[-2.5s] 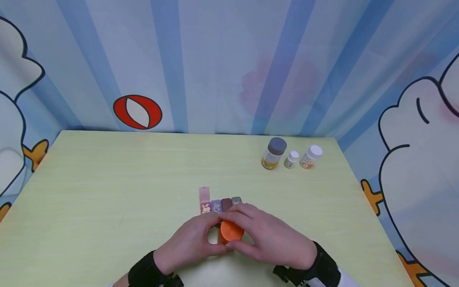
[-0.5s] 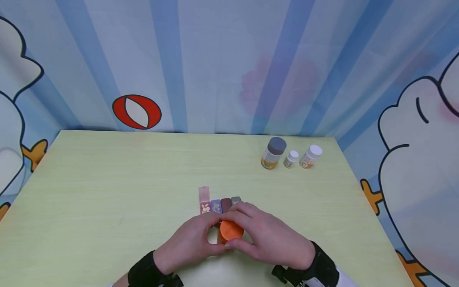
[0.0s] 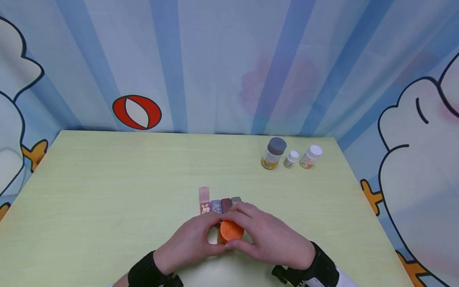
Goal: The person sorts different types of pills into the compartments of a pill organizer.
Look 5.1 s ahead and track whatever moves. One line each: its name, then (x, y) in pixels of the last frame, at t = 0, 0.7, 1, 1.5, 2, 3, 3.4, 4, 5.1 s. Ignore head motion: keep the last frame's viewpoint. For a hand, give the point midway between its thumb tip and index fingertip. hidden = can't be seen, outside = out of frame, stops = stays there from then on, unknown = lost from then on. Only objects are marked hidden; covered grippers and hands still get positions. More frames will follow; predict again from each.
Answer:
orange pill bottle: (229, 236) (230, 234) (230, 234) (230, 234) (230, 234) (233, 232) (253, 163) (249, 158) (250, 157)
orange bottle cap: (232, 230) (232, 227) (231, 228) (231, 228) (231, 228) (236, 225) (257, 155) (253, 148) (254, 148)
left hand: (232, 229) (232, 224) (206, 209) (145, 192) (151, 196) (182, 203) (183, 204) (186, 205) (206, 206)
right hand: (224, 228) (228, 218) (257, 195) (291, 184) (281, 189) (229, 219) (250, 156) (243, 155) (209, 203)

